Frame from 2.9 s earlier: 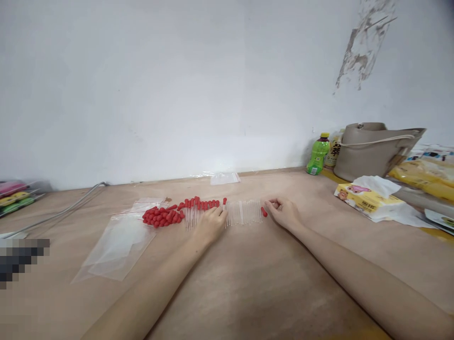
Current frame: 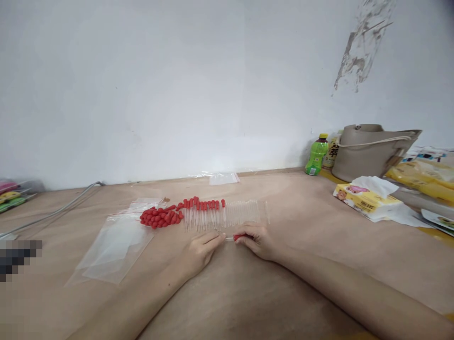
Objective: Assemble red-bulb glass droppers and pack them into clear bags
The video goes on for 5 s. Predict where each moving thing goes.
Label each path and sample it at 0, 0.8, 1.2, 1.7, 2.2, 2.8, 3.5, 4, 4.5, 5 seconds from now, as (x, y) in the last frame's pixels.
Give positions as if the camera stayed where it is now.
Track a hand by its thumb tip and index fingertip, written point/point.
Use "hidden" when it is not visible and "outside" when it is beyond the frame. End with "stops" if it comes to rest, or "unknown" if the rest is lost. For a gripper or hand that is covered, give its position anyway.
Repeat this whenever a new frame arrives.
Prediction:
red rubber bulb: (239, 237) (236, 238) (249, 198) (270, 194) (270, 199) stops
clear glass dropper tube: (226, 239) (225, 239) (248, 211) (275, 211) stops
red rubber bulb: hidden hidden hidden hidden hidden hidden hidden (181, 216) (216, 246) (217, 234)
clear glass dropper tube: hidden hidden hidden hidden hidden (230, 229) (231, 228) (234, 224) (237, 219) (236, 225)
left hand: (217, 244)/(229, 238) (219, 244)/(229, 238) (224, 244)/(227, 226) (224, 244)/(229, 235) (224, 243)/(228, 236) (177, 206)/(176, 206) (181, 206)/(176, 207) (189, 211)/(187, 217) (221, 248)/(222, 246) (218, 235)/(212, 230)
right hand: (238, 239)/(232, 240) (235, 243)/(228, 240) (245, 201)/(244, 198) (266, 196)/(269, 196) (294, 216)/(295, 209) (238, 235)/(231, 234) (239, 232)/(232, 231) (242, 227)/(236, 229) (244, 225)/(238, 223) (241, 230)/(235, 228)

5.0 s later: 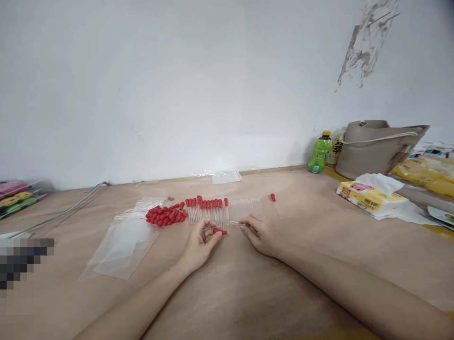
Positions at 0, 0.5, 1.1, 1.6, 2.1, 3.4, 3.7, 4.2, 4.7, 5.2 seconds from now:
red rubber bulb: (221, 231) (221, 226) (221, 231) (222, 237) (220, 236) (220, 239) (221, 241) (268, 192) (268, 196) (264, 195)
clear glass dropper tube: (239, 223) (236, 227) (235, 233) (236, 237) (237, 235) (236, 236) (237, 239) (274, 204) hidden hidden
left hand: (222, 233)/(216, 228) (222, 229)/(219, 224) (226, 234)/(228, 231) (227, 238)/(229, 239) (224, 239)/(228, 231) (226, 241)/(229, 238) (224, 243)/(228, 242) (223, 242)/(228, 227) (224, 242)/(228, 232) (224, 242)/(229, 234)
right hand: (244, 228)/(239, 226) (241, 231)/(237, 229) (238, 238)/(232, 235) (239, 239)/(233, 238) (242, 235)/(237, 232) (239, 235)/(241, 241) (240, 238)/(245, 245) (271, 197)/(277, 207) (271, 202)/(273, 205) (263, 203)/(266, 207)

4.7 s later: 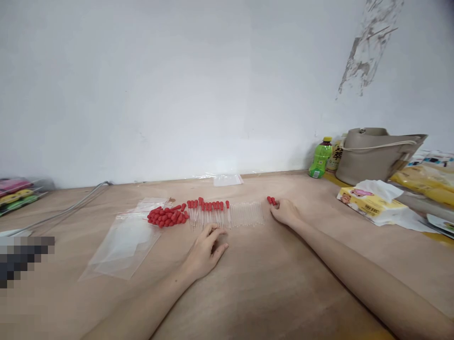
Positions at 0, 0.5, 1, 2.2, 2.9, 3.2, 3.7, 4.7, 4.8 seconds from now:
red rubber bulb: hidden hidden hidden (218, 238) (223, 242) (225, 246) (222, 240) (252, 197) (262, 193)
clear glass dropper tube: hidden hidden hidden (237, 235) (237, 241) (237, 243) (236, 238) (261, 208) (270, 203)
left hand: (225, 244)/(230, 234) (226, 244)/(231, 236) (183, 203)/(179, 201) (222, 240)/(217, 238) (223, 244)/(226, 246) (227, 249)/(228, 250) (225, 244)/(228, 241) (221, 243)/(224, 230) (221, 243)/(225, 234)
right hand: (272, 206)/(274, 208) (264, 206)/(268, 210) (263, 209)/(266, 214) (245, 240)/(240, 241) (244, 242)/(238, 246) (244, 243)/(240, 246) (245, 238)/(240, 240) (262, 208)/(264, 215) (267, 200)/(271, 208)

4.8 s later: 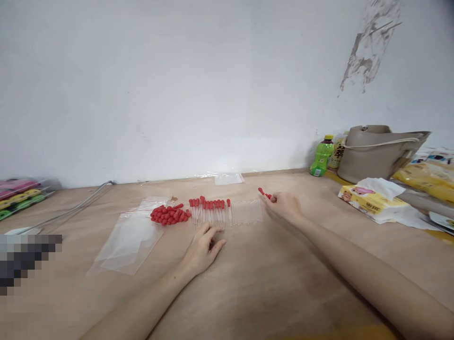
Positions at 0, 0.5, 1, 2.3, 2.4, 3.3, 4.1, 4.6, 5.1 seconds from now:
red rubber bulb: hidden hidden hidden (169, 213) (189, 213) (225, 234) (230, 245) stops
clear glass dropper tube: hidden hidden hidden (246, 219) (247, 221) (241, 234) (243, 242) (243, 244) (240, 245)
left hand: (222, 241)/(226, 232) (223, 240)/(226, 236) (222, 240)/(225, 240) (177, 210)/(176, 207) (190, 217)/(192, 211) (227, 236)/(229, 236) (232, 247)/(236, 250) stops
right hand: (267, 199)/(271, 207) (264, 198)/(272, 208) (262, 206)/(264, 208) (253, 225)/(246, 220) (254, 225)/(247, 223) (248, 238)/(243, 238) (250, 240)/(241, 241) (245, 243)/(241, 246) (242, 244)/(242, 253)

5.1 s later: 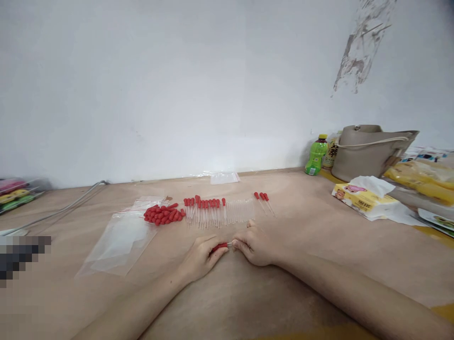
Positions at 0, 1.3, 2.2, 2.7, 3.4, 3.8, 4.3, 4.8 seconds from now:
red rubber bulb: (221, 246) (259, 193) stops
clear glass dropper tube: (234, 244) hidden hidden (265, 207) stops
clear glass dropper tube: hidden hidden (249, 212) (239, 219) (239, 229) (235, 232) stops
left hand: (226, 248)/(229, 250) (221, 244)/(226, 237) (176, 205)/(174, 204) (167, 202)/(162, 207) (218, 239)/(221, 236) (221, 236)/(224, 235) (222, 239)/(225, 237) (223, 241)/(226, 239)
right hand: (236, 242)/(236, 252) (255, 202)/(260, 208) (251, 210)/(250, 212) (248, 224)/(242, 221) (246, 231)/(241, 229) (243, 236)/(236, 232) (242, 237)/(233, 234) (241, 237)/(236, 239)

